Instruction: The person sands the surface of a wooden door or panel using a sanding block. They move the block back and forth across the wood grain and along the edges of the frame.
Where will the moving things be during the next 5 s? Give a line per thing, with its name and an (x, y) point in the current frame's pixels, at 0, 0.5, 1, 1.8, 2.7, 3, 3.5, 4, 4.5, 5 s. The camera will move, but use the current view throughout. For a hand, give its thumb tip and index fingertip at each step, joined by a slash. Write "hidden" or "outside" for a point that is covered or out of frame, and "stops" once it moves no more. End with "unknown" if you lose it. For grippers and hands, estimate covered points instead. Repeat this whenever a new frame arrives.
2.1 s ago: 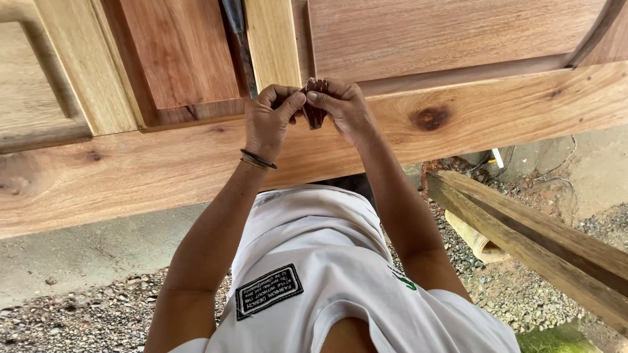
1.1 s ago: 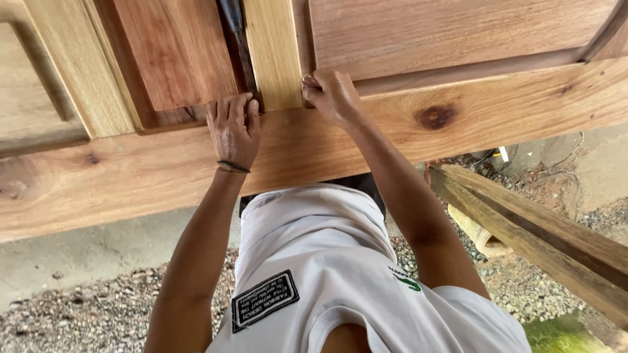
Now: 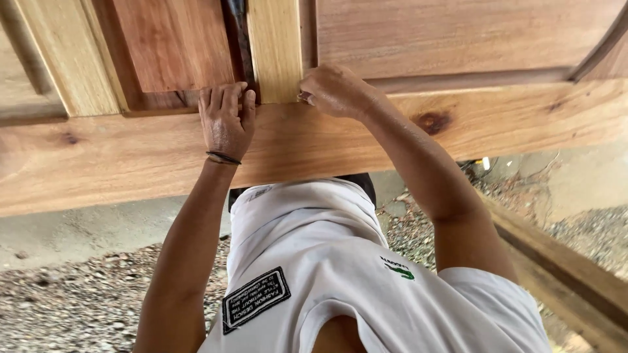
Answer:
folded brown sandpaper: (305, 96) (307, 94) (303, 99) (305, 97) (319, 102) (311, 103) (347, 110) (337, 116) (324, 97) hidden
left hand: (250, 92)/(246, 86) (249, 90)/(244, 83) (254, 107)/(244, 97) (258, 108)/(246, 98) (259, 109)/(248, 99) (260, 106)/(246, 96) (264, 103)/(247, 92) (266, 100)/(246, 91) stops
right hand: (313, 96)/(318, 104) (307, 96)/(320, 99) (308, 103)/(322, 104) (305, 104)/(320, 103) (322, 108)/(328, 106) (314, 105)/(329, 106) (351, 110)/(345, 101) (337, 113)/(329, 111) (340, 103)/(329, 98) (308, 108)/(302, 101)

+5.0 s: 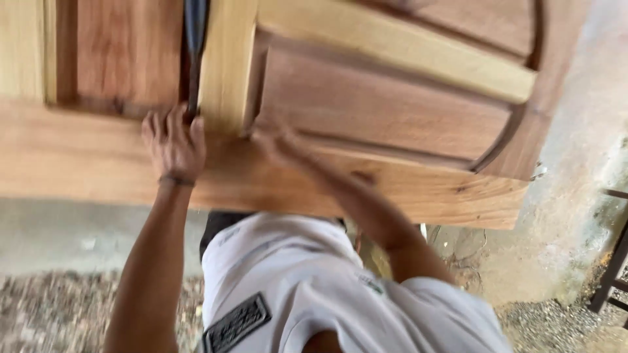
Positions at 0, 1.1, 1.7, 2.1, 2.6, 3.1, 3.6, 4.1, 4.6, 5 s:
folded brown sandpaper: hidden (255, 136) (245, 133) (261, 136) (303, 150) (293, 155) (300, 152) (316, 152) (368, 160) (393, 164)
left hand: (201, 121)/(184, 106) (191, 118)/(177, 106) (196, 118)/(182, 105) (198, 117)/(184, 105) (199, 116)/(186, 106) (201, 121)/(186, 109) (200, 118)/(184, 106) (201, 119)/(188, 106) (203, 118)/(192, 108) (210, 121)/(199, 111)
right hand: (248, 144)/(244, 136) (256, 132)/(258, 129) (260, 126)/(257, 138) (270, 139)/(267, 131) (302, 150)/(298, 146) (301, 157)/(290, 149) (308, 156)/(294, 146) (321, 156)/(309, 146) (371, 163)/(366, 153) (396, 167)/(392, 158)

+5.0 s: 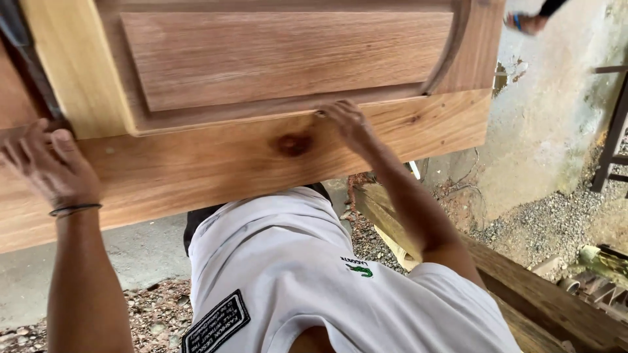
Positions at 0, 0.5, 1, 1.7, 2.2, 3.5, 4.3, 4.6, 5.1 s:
folded brown sandpaper: (321, 115) (352, 106) (400, 93) (379, 96) hidden (412, 99) (202, 121) (252, 115) (328, 105)
left hand: (54, 134)/(49, 124) (199, 127)/(178, 116) (202, 128)/(194, 133) (273, 116)/(258, 120) (201, 131)/(190, 141) (327, 128)/(307, 119) (169, 142)/(141, 133) (144, 160)/(101, 145) (257, 118)/(242, 112)
right hand: (326, 117)/(317, 108) (362, 109)/(348, 103) (407, 101)/(396, 92) (391, 97)/(379, 91) (330, 116)/(310, 108) (418, 102)/(406, 95) (215, 125)/(203, 121) (137, 133)/(119, 129) (335, 106)/(324, 104)

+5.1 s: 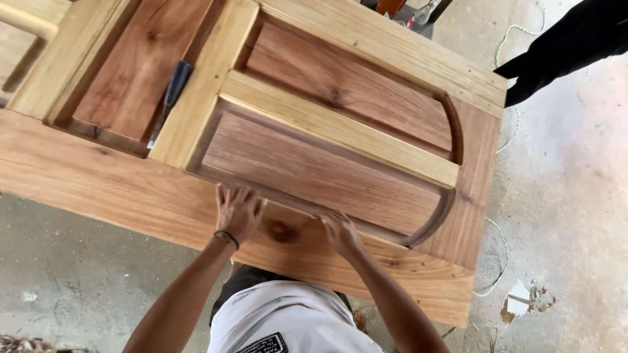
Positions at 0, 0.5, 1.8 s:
folded brown sandpaper: (320, 217) (391, 241) hidden
left hand: (265, 202)/(257, 194) (326, 221)/(316, 220) (261, 202)/(254, 195)
right hand: (325, 220)/(317, 215) (397, 245)/(388, 238) (339, 227)/(334, 223)

